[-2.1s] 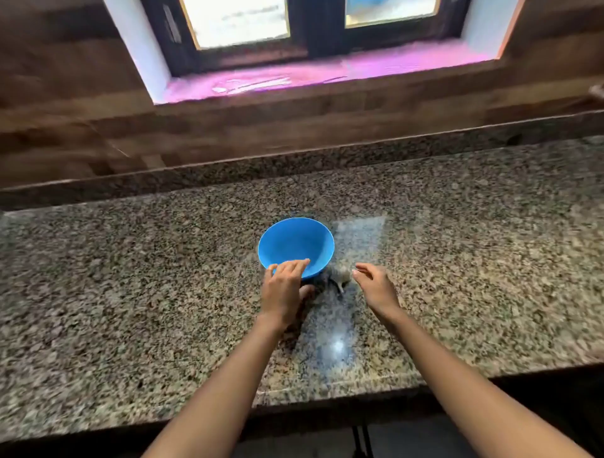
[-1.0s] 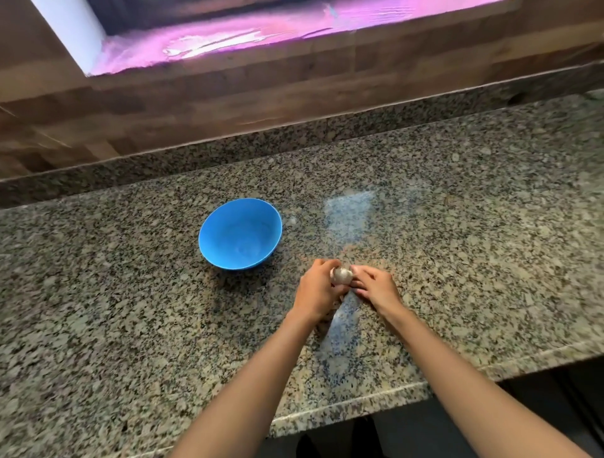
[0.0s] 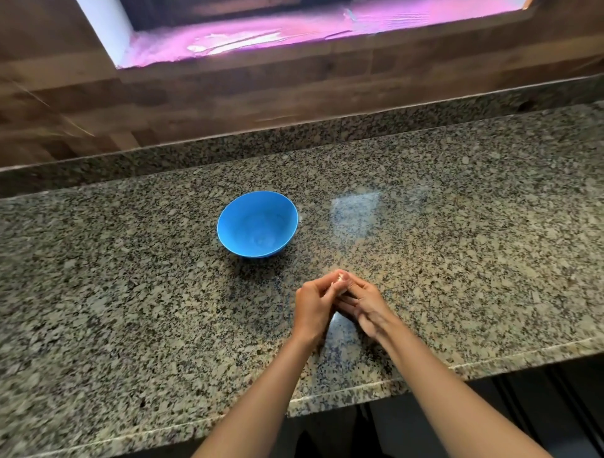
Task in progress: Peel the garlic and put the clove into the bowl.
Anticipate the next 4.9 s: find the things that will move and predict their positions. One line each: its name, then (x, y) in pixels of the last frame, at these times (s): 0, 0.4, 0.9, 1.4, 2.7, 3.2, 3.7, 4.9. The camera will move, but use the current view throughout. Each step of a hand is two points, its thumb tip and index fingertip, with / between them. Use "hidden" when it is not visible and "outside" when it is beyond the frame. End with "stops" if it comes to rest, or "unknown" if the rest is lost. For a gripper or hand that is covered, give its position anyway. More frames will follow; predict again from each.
white garlic bulb: (340, 282) (336, 289) (349, 279) (357, 278) stops
left hand: (343, 281)/(341, 271) (330, 277)/(333, 275) (315, 286)/(313, 287) (312, 299)/(307, 297) (309, 300)/(312, 300) (309, 300)/(311, 313) (311, 294)/(313, 307) (303, 296)/(292, 311)
right hand: (339, 278)/(332, 271) (337, 282)/(332, 275) (330, 284)/(342, 263) (316, 292)/(321, 292) (310, 305)/(305, 304) (314, 294)/(314, 301) (315, 294)/(309, 292) (311, 293)/(308, 302)

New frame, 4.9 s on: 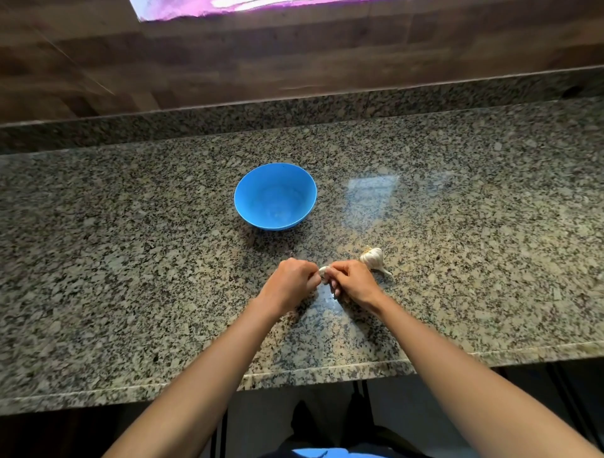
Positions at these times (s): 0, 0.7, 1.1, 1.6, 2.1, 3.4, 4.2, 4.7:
garlic clove: (323, 272) (322, 272) (314, 270) (317, 271) (312, 272) (315, 277) (311, 273) (310, 270)
papery garlic skin scraps: hidden hidden (330, 271) (330, 291) (329, 313) stops
left hand: (316, 271)/(305, 285) (321, 274)/(319, 267) (314, 278)/(314, 264) (323, 279)/(316, 268) (312, 272)/(309, 266) (313, 280)/(314, 270) (310, 274)/(306, 262) (310, 274)/(304, 263)
right hand: (324, 269)/(320, 278) (327, 271)/(319, 276) (323, 269)/(318, 262) (320, 269)/(322, 269) (313, 278)/(313, 277) (316, 275)/(317, 273) (324, 271)/(323, 267) (306, 272)/(307, 263)

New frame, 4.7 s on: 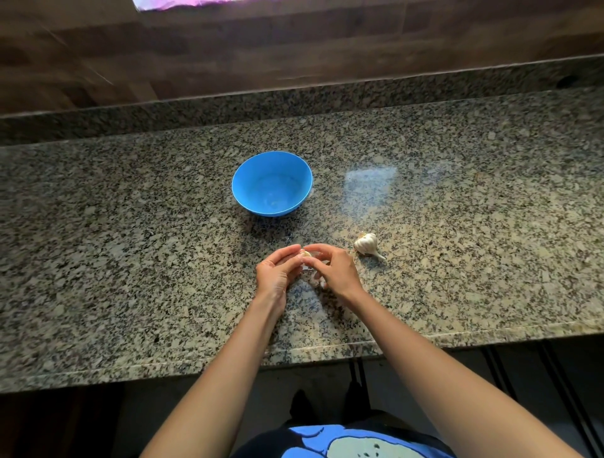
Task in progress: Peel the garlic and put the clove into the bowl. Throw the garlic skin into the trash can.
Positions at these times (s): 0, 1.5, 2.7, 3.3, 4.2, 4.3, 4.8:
garlic clove: (306, 255) (263, 251) stops
papery garlic skin scraps: (322, 283) (334, 275) hidden (309, 308) (161, 433) (239, 401) (237, 371)
left hand: (305, 258)/(300, 247) (305, 276)/(326, 257) (293, 296)/(306, 282) (290, 285)/(290, 281) (187, 374)/(181, 368) (238, 349)/(235, 345) (254, 332)/(254, 323)
right hand: (302, 256)/(303, 248) (336, 263)/(335, 247) (326, 297)/(316, 281) (321, 284)/(320, 279) (230, 334)/(227, 327) (284, 322)/(277, 316) (290, 283)/(282, 289)

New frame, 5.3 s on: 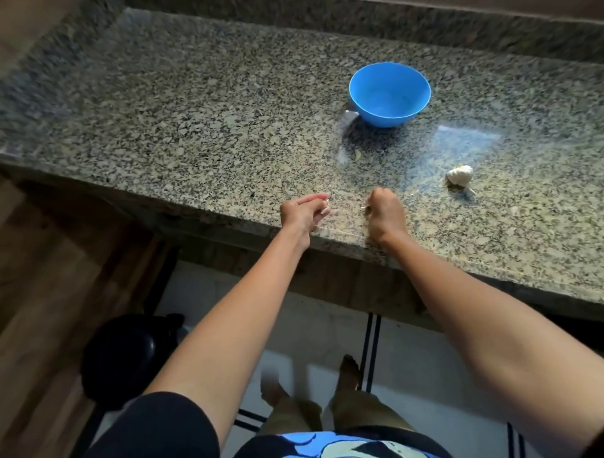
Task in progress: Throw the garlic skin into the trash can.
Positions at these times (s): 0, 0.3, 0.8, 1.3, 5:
papery garlic skin scraps: (327, 202) (249, 210) (38, 375) (26, 333) hidden
left hand: (328, 207)/(330, 199) (250, 210)/(246, 205) (36, 374)/(42, 362) (19, 333)/(25, 329) (84, 346)/(73, 344)
right hand: (378, 204)/(370, 201) (284, 196)/(281, 199) (82, 335)/(81, 337) (49, 310)/(68, 304) (86, 334)/(97, 334)

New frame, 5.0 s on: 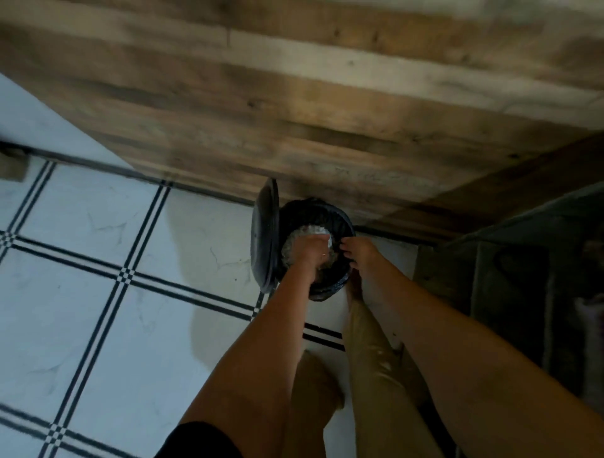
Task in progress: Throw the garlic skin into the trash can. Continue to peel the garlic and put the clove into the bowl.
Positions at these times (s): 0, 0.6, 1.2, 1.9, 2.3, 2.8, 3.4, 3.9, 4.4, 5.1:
left hand: (328, 247)/(330, 236) (568, 286)/(575, 278) unknown
right hand: (341, 241)/(340, 244) outside/(580, 283) unknown

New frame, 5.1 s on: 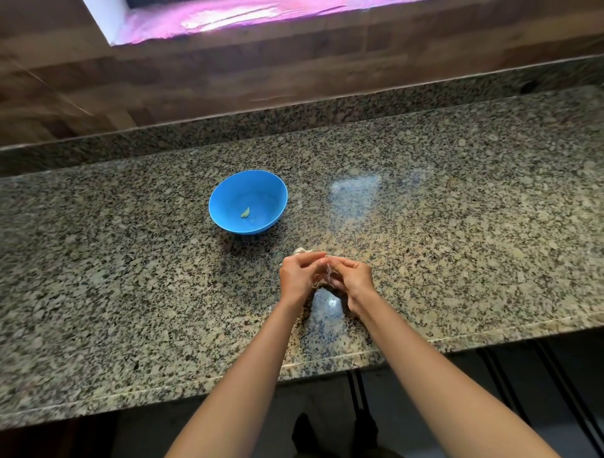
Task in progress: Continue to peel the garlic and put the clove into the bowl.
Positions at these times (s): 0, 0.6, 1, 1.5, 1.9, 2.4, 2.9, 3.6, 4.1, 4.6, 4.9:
garlic clove: (328, 270) (321, 266) (320, 270) (321, 266) (326, 261) (322, 265) (311, 269) (302, 279) (301, 283) hidden hidden
left hand: (326, 262)/(323, 256) (321, 268)/(316, 261) (318, 271)/(316, 263) (323, 269)/(318, 257) (326, 267)/(326, 264) (319, 265)/(321, 264) (308, 270)/(313, 271) (300, 278)/(300, 276) (303, 283)/(302, 281) (300, 285)/(298, 283) (295, 290)/(293, 287)
right hand: (327, 262)/(324, 260) (336, 260)/(337, 256) (331, 264)/(331, 256) (323, 271)/(322, 265) (325, 268)/(325, 265) (322, 266)/(323, 266) (316, 266)/(323, 268) (320, 268)/(322, 254) (319, 265)/(328, 242) (313, 288)/(316, 277) (312, 290)/(317, 281)

